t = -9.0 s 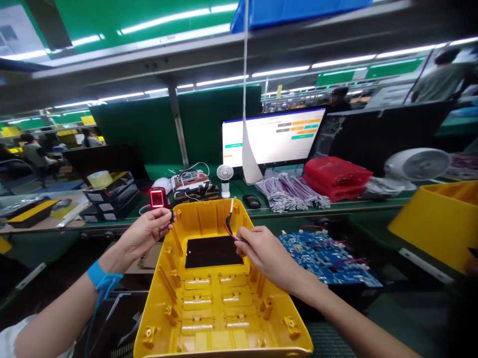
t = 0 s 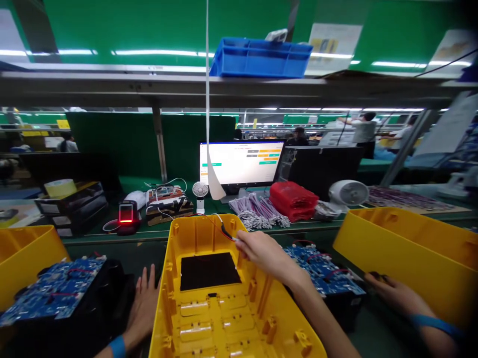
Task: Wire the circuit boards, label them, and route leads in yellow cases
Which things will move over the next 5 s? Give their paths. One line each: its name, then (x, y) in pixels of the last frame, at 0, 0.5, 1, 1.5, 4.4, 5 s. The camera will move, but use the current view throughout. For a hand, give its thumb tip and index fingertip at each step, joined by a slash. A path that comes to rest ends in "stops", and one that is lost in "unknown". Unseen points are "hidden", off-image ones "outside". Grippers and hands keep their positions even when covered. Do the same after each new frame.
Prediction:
red and black lead with white connector: (226, 231) (238, 228) (213, 227) (144, 287) (169, 238) (172, 246)
left hand: (163, 292)/(162, 269) (183, 289)/(179, 267) (185, 288)/(176, 267) (175, 276)/(172, 269) unknown
right hand: (237, 239)/(244, 250) (248, 235)/(255, 247) (223, 232)/(231, 244) (154, 305)/(153, 311) (165, 243)/(172, 243) (166, 246)/(175, 249)

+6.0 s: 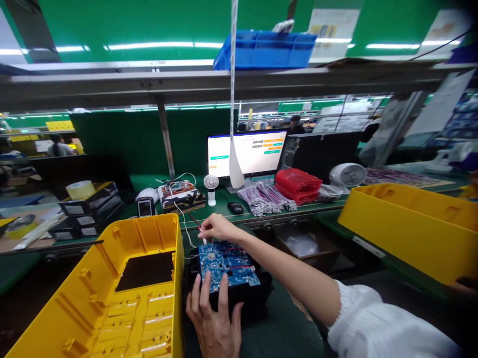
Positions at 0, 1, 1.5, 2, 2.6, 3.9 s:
left hand: (234, 295)/(225, 277) (234, 297)/(226, 278) (226, 299)/(228, 284) (226, 299)/(227, 285) (230, 320)/(234, 295) (169, 181)/(163, 185)
right hand: (198, 237)/(204, 238) (203, 232)/(206, 234) (210, 279)/(213, 281) (211, 284)/(215, 285) (218, 258)/(217, 246) (253, 170)/(251, 166)

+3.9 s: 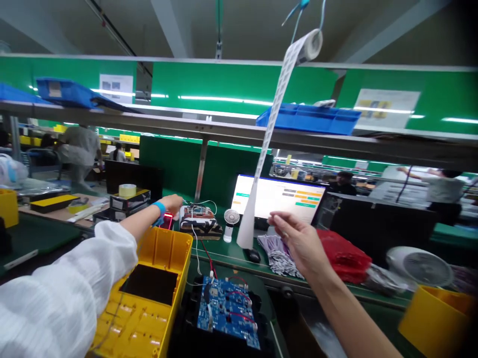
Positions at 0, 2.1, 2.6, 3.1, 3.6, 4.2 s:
small white label: (270, 216) (200, 283) (211, 275) (221, 300) outside outside
left hand: (196, 204)/(191, 206) (205, 279)/(200, 274) (205, 275)/(204, 273) (211, 290)/(215, 287) (203, 340)/(219, 289) (202, 337)/(218, 292)
right hand: (274, 218)/(273, 214) (251, 250)/(256, 243) (249, 268)/(248, 259) (226, 299)/(227, 300) outside (254, 356)/outside

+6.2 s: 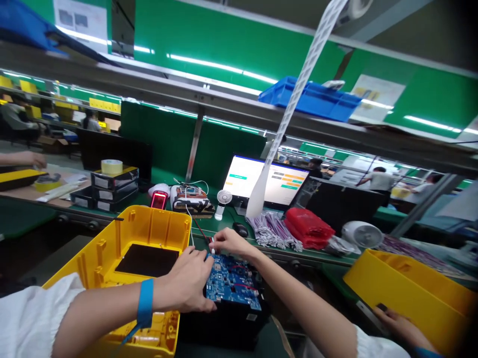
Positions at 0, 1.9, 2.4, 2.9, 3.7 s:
yellow plastic case: (134, 268) hidden hidden (204, 304) (204, 304)
red and black lead with white connector: (211, 246) (253, 226) (250, 217) (250, 221) (241, 247)
black tape strip: (119, 219) (119, 219) (119, 219) (119, 219) (175, 226)
right hand: (210, 245)/(214, 251) (255, 222)/(258, 231) (253, 213)/(253, 221) (252, 225)/(256, 234) (245, 258)/(245, 265)

